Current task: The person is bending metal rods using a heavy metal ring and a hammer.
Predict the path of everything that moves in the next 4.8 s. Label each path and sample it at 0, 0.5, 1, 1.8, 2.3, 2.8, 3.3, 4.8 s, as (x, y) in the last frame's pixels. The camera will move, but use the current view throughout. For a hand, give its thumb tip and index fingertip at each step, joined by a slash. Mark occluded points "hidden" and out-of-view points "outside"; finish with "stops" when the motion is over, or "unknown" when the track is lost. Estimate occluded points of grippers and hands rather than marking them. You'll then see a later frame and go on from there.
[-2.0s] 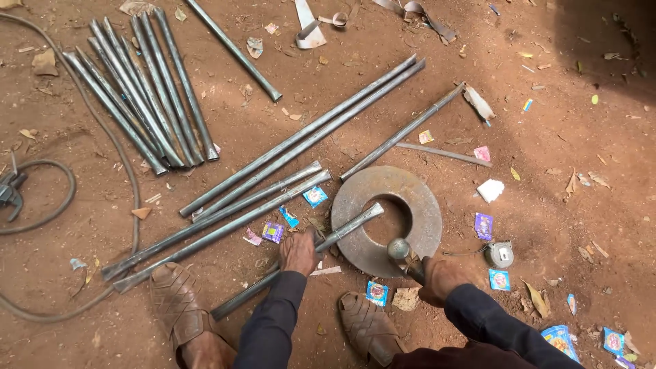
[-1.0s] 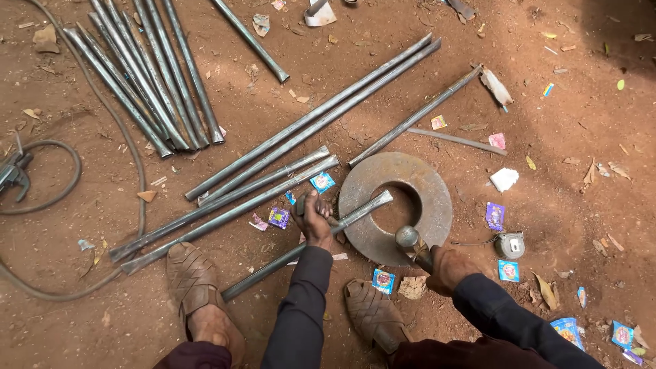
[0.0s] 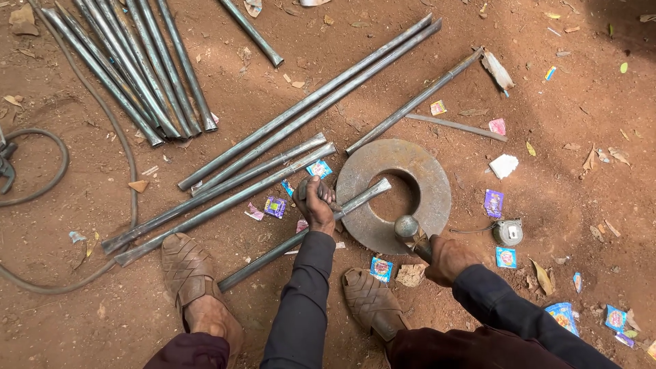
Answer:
hammer: (415, 238) (415, 240) (416, 221) (416, 212) (414, 232) (411, 231) (409, 226) (406, 232)
short metal chisel: (304, 189) (306, 191) (347, 187) (287, 197) (253, 246) (351, 123) (294, 214) (302, 222)
metal rod with flattened end: (304, 236) (304, 236) (304, 236) (304, 236) (293, 232) (382, 112) (420, 59) (420, 59)
metal rod with flattened end: (226, 204) (226, 204) (226, 204) (226, 204) (226, 204) (226, 204) (226, 204) (305, 228)
left hand: (315, 178)/(318, 191) (321, 181)/(322, 197) (357, 180)/(352, 190) (304, 195)/(297, 201) (258, 259)/(251, 246) (341, 139)/(346, 133) (306, 206)/(296, 204) (314, 233)/(305, 229)
right hand: (432, 269)/(435, 253) (432, 272)/(436, 255) (408, 254)/(416, 225) (425, 247)/(433, 221) (430, 256)/(432, 240) (434, 256)/(436, 236) (428, 254)/(430, 227) (432, 249)/(435, 235)

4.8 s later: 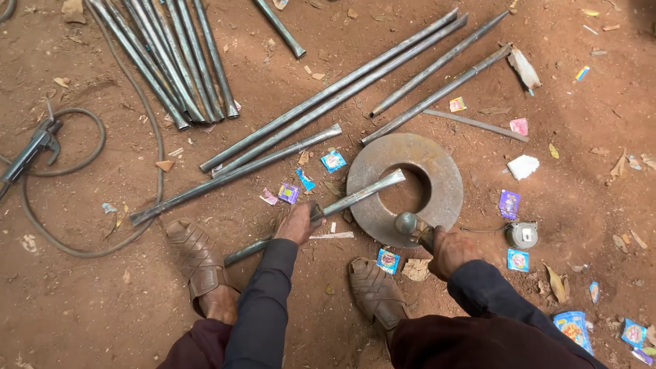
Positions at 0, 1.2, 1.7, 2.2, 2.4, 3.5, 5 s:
metal rod with flattened end: (316, 217) (311, 224) (310, 226) (302, 229) (303, 227) (304, 228) (315, 221)

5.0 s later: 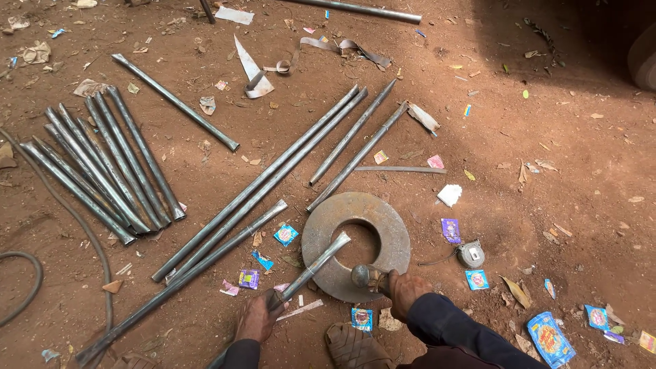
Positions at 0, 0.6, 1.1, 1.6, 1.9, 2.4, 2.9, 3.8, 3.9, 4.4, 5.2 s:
hammer: (372, 279) (374, 280) (374, 283) (374, 285) (374, 284) (376, 285) (377, 284) (315, 241) (341, 232) (370, 270) (365, 273)
short metal chisel: (274, 299) (259, 281) (263, 268) (265, 266) (266, 267) (267, 265) (281, 266) (298, 255) (299, 254) (268, 277) (286, 284)
metal rod with flattened end: (275, 304) (264, 315) (264, 315) (264, 315) (264, 315) (264, 315) (264, 315) (264, 315) (264, 315) (266, 309) (272, 311)
left hand: (285, 308)/(277, 304) (275, 267)/(266, 283) (266, 258)/(276, 270) (270, 256)/(280, 269) (272, 256)/(280, 270) (273, 256)/(281, 270) (291, 255)/(293, 270) (305, 240)/(305, 249) (296, 238)/(299, 246) (279, 277)/(272, 281) (297, 298)/(286, 289)
right hand: (397, 301)/(399, 275) (399, 299)/(398, 272) (401, 299)/(400, 280) (400, 305)/(401, 286) (400, 308)/(401, 286) (401, 306)/(402, 286) (401, 305)/(400, 284) (341, 267)/(325, 245) (349, 275)/(346, 250) (392, 293)/(391, 274) (390, 290)/(392, 275)

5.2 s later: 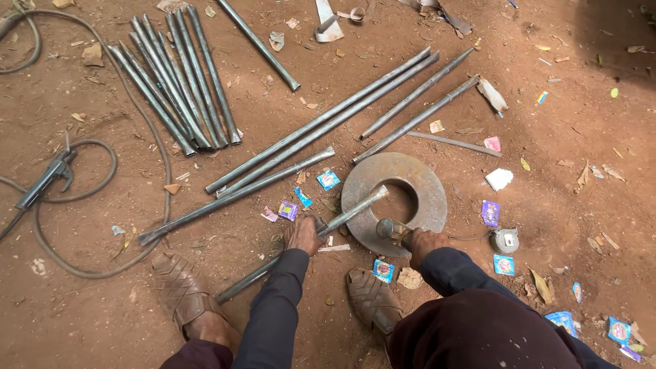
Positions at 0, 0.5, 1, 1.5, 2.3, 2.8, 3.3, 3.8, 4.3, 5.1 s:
hammer: (396, 233) (397, 231) (394, 230) (396, 228) (398, 235) (399, 235) (398, 237) (410, 222) (367, 193) (398, 231)
short metal chisel: (319, 224) (319, 227) (317, 227) (322, 229) (308, 206) (313, 205) (315, 207) (343, 204) (308, 228) (261, 261)
left hand: (327, 239)/(318, 229) (328, 243)/(322, 232) (327, 241)/(321, 231) (331, 243)/(322, 235) (320, 197)/(321, 208) (321, 199)/(324, 209) (325, 201)/(327, 212) (354, 199)/(350, 210) (356, 197)/(349, 201) (271, 271)/(264, 260)
right hand: (418, 253)/(422, 240) (419, 251)/(423, 239) (415, 254)/(423, 238) (416, 249)/(423, 239) (420, 257)/(425, 244) (420, 256)/(425, 245) (421, 258)/(425, 247) (407, 255)/(418, 225) (377, 232)/(378, 205) (413, 258)/(421, 240)

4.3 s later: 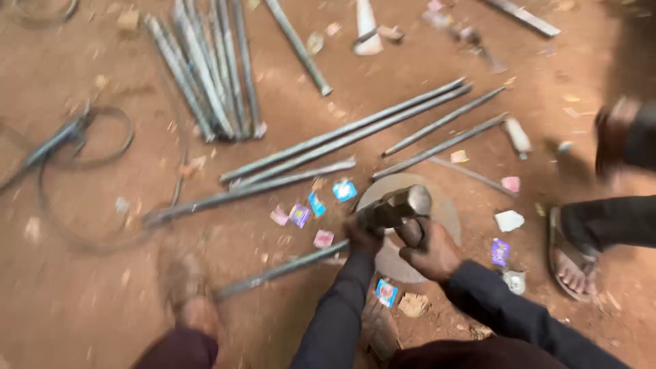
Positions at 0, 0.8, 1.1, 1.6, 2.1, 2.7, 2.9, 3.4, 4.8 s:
hammer: (402, 211) (417, 253) (418, 257) (420, 257) (421, 252) (428, 253) stops
short metal chisel: (328, 237) (272, 263) (262, 266) (381, 159) (286, 201) (268, 193) (277, 213) (310, 253) (313, 254)
metal rod with flattened end: (302, 261) (304, 255) (299, 254) (404, 150) (440, 137) stops
metal rod with flattened end: (250, 191) (250, 191) (250, 191) (250, 191) (250, 191) (264, 197) (282, 217) (310, 257) (313, 258)
left hand: (379, 213)/(371, 216) (281, 274)/(275, 262) (279, 275)/(264, 261) (381, 171)/(375, 165) (293, 208)/(281, 192) (276, 200)/(261, 195) (289, 222)/(275, 220) (318, 260)/(307, 254) (326, 261)/(313, 261)
right hand: (408, 252)/(411, 225) (429, 283)/(439, 266) (432, 285)/(437, 271) (436, 283)/(439, 275) (436, 281)/(444, 267) (445, 282)/(448, 271) (443, 282)/(448, 272) (438, 284)/(448, 269) (443, 282)/(452, 268)

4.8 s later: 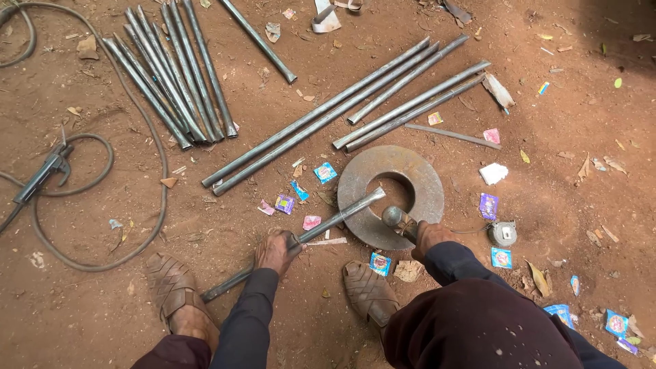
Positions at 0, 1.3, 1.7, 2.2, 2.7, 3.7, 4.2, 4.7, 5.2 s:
hammer: (402, 222) (401, 230) (402, 230) (402, 233) (386, 184) (386, 225) (390, 227) stops
short metal chisel: (291, 240) (297, 207) (299, 204) (340, 204) (340, 202) (301, 232) (300, 229) (298, 230) (306, 232)
left hand: (305, 245)/(292, 247) (304, 191)/(312, 208) (309, 192)/(315, 208) (350, 197)/(344, 204) (346, 195)/(341, 206) (313, 236)/(303, 239) (311, 234)/(301, 237) (311, 240)/(302, 239) (315, 245)/(304, 240)
right hand: (418, 248)/(426, 234) (415, 257)/(424, 243) (415, 258)/(424, 242) (403, 266)/(412, 243) (386, 207)/(382, 205) (408, 243)/(415, 231) (412, 246)/(418, 233) (411, 245)/(418, 237) (414, 241)/(421, 235)

